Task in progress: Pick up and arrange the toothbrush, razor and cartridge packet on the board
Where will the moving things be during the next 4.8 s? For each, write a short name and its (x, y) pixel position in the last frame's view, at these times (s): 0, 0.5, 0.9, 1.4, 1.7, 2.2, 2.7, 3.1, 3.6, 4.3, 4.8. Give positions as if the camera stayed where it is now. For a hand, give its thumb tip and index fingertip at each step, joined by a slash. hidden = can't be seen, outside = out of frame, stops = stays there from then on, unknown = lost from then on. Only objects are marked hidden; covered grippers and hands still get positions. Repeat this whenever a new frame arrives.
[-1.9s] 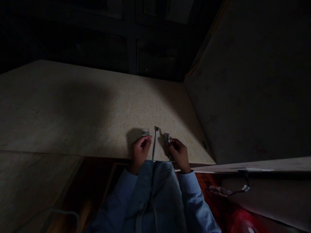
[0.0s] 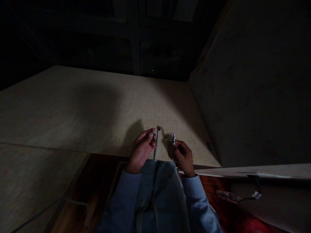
silver and black razor handle: (173, 146) (173, 146) (173, 147) (174, 148) (168, 153) (169, 154) (163, 149) (162, 149) (162, 150) (165, 154) (166, 155)
dark razor cartridge: (153, 135) (151, 134) (151, 136) (150, 137) (152, 141) (155, 143) (156, 142) (158, 144) (158, 145) (161, 150) (162, 152)
left hand: (154, 135)/(154, 130) (155, 135)/(153, 134) (153, 137)/(155, 134) (154, 139)/(152, 136) (155, 142)/(153, 138) (156, 145)/(153, 140) (154, 145)/(153, 143) (154, 147)/(156, 144) (157, 149)/(157, 146) (161, 159)/(157, 145) (165, 161)/(160, 150)
right hand: (174, 146)/(173, 145) (174, 147)/(173, 145) (174, 147)/(173, 145) (174, 149)/(174, 149) (168, 153)/(169, 155) (166, 154)/(167, 153) (166, 149)/(161, 154) (163, 152)/(160, 148) (163, 152)/(159, 146) (166, 158)/(161, 151) (167, 158)/(161, 152)

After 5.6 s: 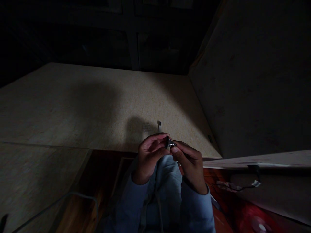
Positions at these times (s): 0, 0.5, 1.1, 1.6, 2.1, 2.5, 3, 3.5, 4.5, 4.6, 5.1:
silver and black razor handle: (173, 147) (174, 145) (175, 145) (174, 145) (193, 141) (202, 135) (200, 136) stops
dark razor cartridge: (168, 142) (168, 141) (170, 142) (164, 138) (187, 128) (195, 126) stops
left hand: (171, 151)/(165, 137) (171, 150)/(165, 135) (167, 146)/(163, 133) (166, 142)/(163, 134) (165, 141)/(164, 135) (162, 139)/(162, 136) (157, 137)/(157, 135) (146, 135)/(144, 128) (147, 130)/(144, 123) stops
right hand: (172, 148)/(166, 144) (174, 147)/(169, 143) (175, 146)/(170, 143) (172, 152)/(170, 145) (191, 142)/(190, 141) (200, 137)/(198, 138) (199, 138)/(198, 137) (200, 142)/(201, 139) (194, 144)/(195, 139) (179, 140)/(180, 136) (162, 136)/(162, 136)

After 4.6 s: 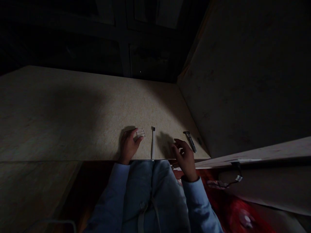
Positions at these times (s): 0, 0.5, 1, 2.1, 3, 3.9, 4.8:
white toothbrush with dark bristles: (153, 144) (154, 138) (174, 141) (185, 145) stops
left hand: (141, 137)/(139, 130) (141, 137)/(138, 130) (141, 137)/(138, 131) (142, 138)/(140, 133) (143, 139)/(142, 133) (199, 137)/(198, 132) (195, 132)/(195, 129)
right hand: (173, 145)/(173, 141) (156, 141)/(156, 142) (175, 144)/(175, 144) (190, 143)/(193, 144) (183, 152)/(180, 153) (179, 172)/(174, 174) (175, 172)/(172, 175)

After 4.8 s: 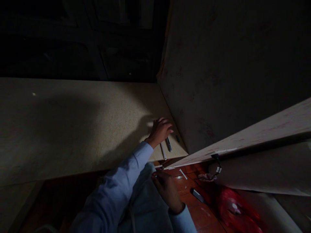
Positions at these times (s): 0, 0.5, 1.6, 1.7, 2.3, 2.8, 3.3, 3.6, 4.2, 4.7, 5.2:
left hand: (171, 131)/(172, 128) (114, 139)/(117, 136) (110, 141)/(114, 139) (110, 141)/(114, 139) (109, 140)/(112, 138) stops
right hand: (153, 175)/(150, 179) (131, 156)/(128, 158) (129, 150)/(128, 150) (129, 150)/(128, 149) (129, 150)/(127, 149) (129, 150)/(127, 149) (129, 152)/(127, 152) (152, 148)/(150, 145) (179, 139)/(177, 139) (177, 132)/(173, 130) (176, 132)/(172, 129)

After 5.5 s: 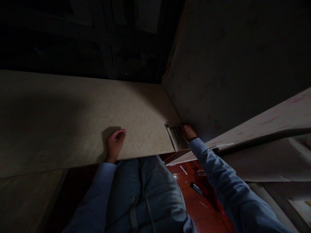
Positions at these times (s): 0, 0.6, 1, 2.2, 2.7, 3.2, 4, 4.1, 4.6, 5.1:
clear plastic cartridge packet: hidden hidden hidden (125, 131) (122, 130) (125, 131) (125, 131) (123, 133) (119, 133) (116, 135)
razor cartridge with green strip: hidden hidden hidden (124, 132) (122, 130) (125, 132) (125, 132) (124, 134) (119, 133) (116, 135)
left hand: (124, 133)/(125, 131) (124, 133)/(125, 131) (125, 133)/(125, 131) (125, 132)/(125, 127) (123, 131)/(122, 127) (125, 132)/(125, 129) (128, 137)/(122, 125) (127, 139)/(123, 126) (120, 139)/(120, 128) (117, 139)/(116, 131)
right hand: (183, 129)/(178, 126) (185, 132)/(178, 126) (182, 131)/(177, 123) (126, 136)/(123, 128) (126, 130)/(127, 128) (129, 131)/(129, 129) (129, 132)/(129, 127) (128, 133)/(128, 128) stops

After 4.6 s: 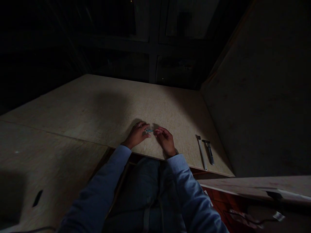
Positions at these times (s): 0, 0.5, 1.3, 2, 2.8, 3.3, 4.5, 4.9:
white toothbrush with dark bristles: (202, 152) (202, 152) (202, 152) (202, 152) (197, 143) (155, 132) (137, 131) (136, 130)
silver and black razor handle: (210, 153) (210, 153) (210, 153) (209, 151) (211, 149) (212, 150) (187, 143) (164, 135)
dark razor cartridge: (206, 142) (206, 142) (206, 142) (206, 140) (208, 138) (208, 139) (182, 132) (160, 128)
left hand: (149, 136)/(151, 127) (146, 136)/(147, 128) (147, 135)/(145, 126) (195, 151)/(194, 144) (197, 149)/(197, 143) (157, 136)/(157, 131) (137, 133)/(139, 130) (137, 134)/(139, 133)
right hand: (157, 132)/(157, 128) (157, 133)/(157, 130) (157, 136)/(156, 134) (212, 151)/(213, 150) (211, 150)/(213, 151) (212, 151)/(214, 151) (186, 144)/(186, 145) (163, 137)/(163, 139)

